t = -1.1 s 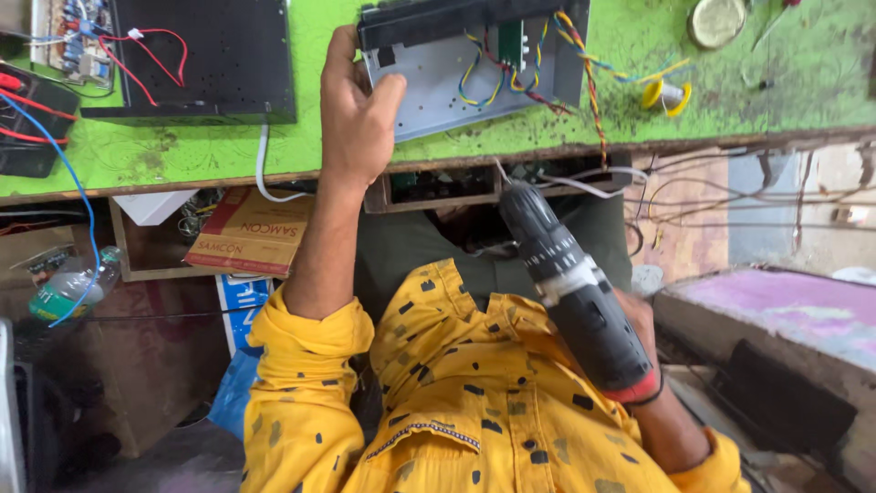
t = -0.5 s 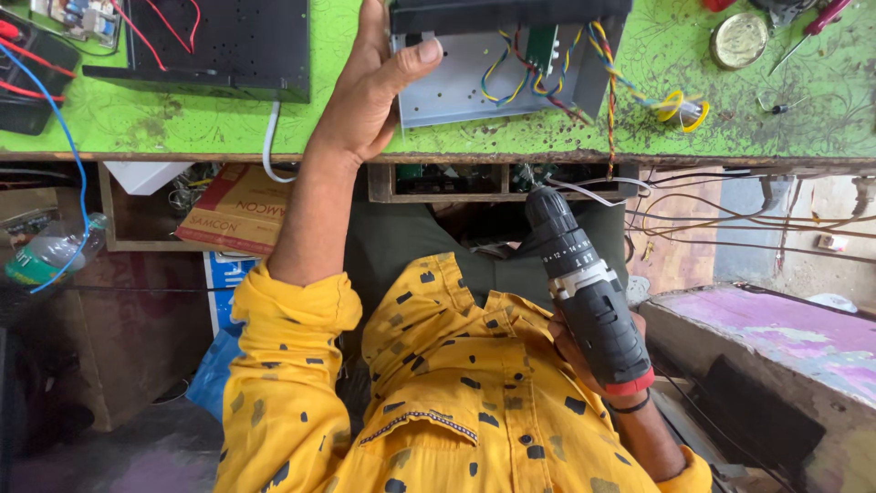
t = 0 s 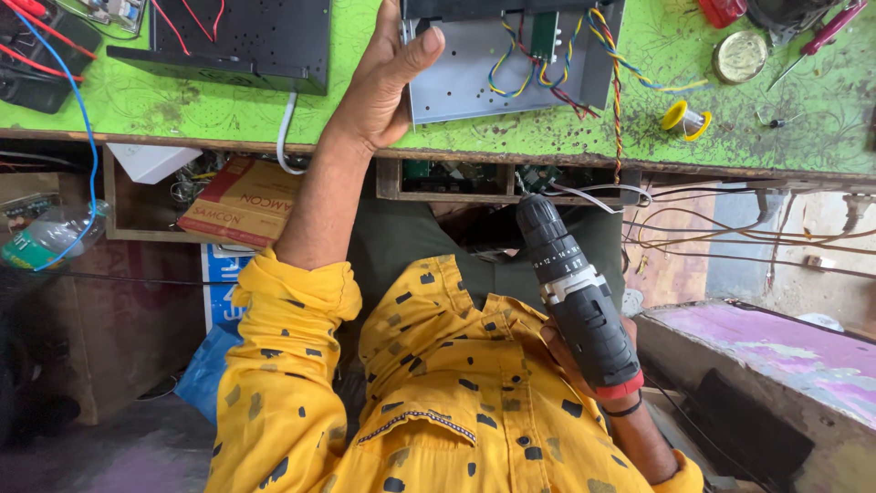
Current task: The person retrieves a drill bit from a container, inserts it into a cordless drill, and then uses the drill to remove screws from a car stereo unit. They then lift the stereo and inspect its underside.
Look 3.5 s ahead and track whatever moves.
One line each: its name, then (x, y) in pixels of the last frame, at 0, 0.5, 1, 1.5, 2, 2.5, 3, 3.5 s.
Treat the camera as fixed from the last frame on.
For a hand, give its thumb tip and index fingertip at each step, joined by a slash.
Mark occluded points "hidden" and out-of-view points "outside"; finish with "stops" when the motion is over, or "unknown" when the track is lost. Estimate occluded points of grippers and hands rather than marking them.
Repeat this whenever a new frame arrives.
black and grey cordless drill: (578, 294) (575, 295) (574, 296) (562, 254) (540, 234) (537, 227) (521, 230) (565, 325)
open car stereo unit with wires: (509, 52) (509, 58) (509, 61) (517, 64) (521, 70) (530, 73) (526, 72) (515, 47)
left hand: (429, 47)/outside (428, 65)/outside (427, 68)/outside (442, 97)/(432, 22) (451, 104)/(420, 20) (459, 111)/(445, 42) (454, 109)/(439, 39) (442, 24)/outside
right hand: (544, 326)/(550, 302) (539, 328)/(548, 309) (539, 329)/(547, 315) (524, 304)/(534, 284) (503, 285)/(514, 267) (499, 285)/(507, 275) (491, 286)/(501, 276) (542, 355)/(550, 334)

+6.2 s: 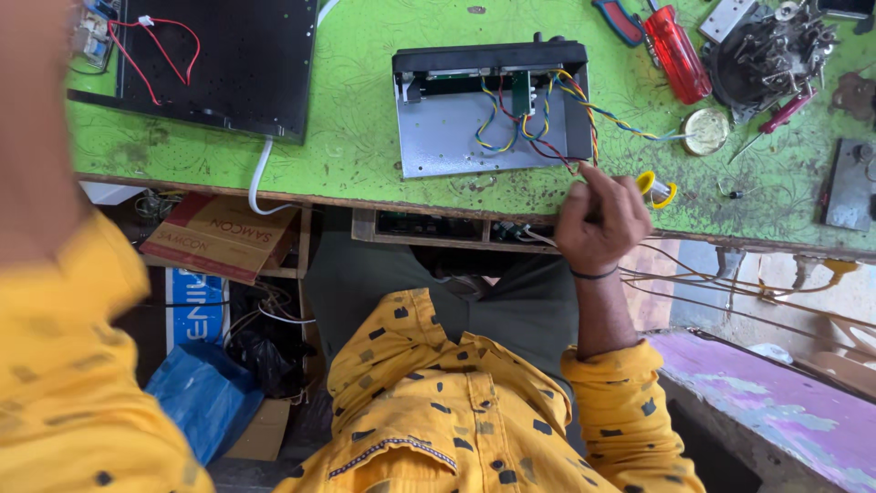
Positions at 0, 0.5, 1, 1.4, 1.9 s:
open car stereo unit with wires: (493, 110) (511, 75) (572, 116) (588, 161) (575, 176)
right hand: (586, 179)/(591, 164) (603, 122)/(620, 99) (707, 197)/(731, 144) (708, 270)/(741, 212) (678, 262)/(687, 224)

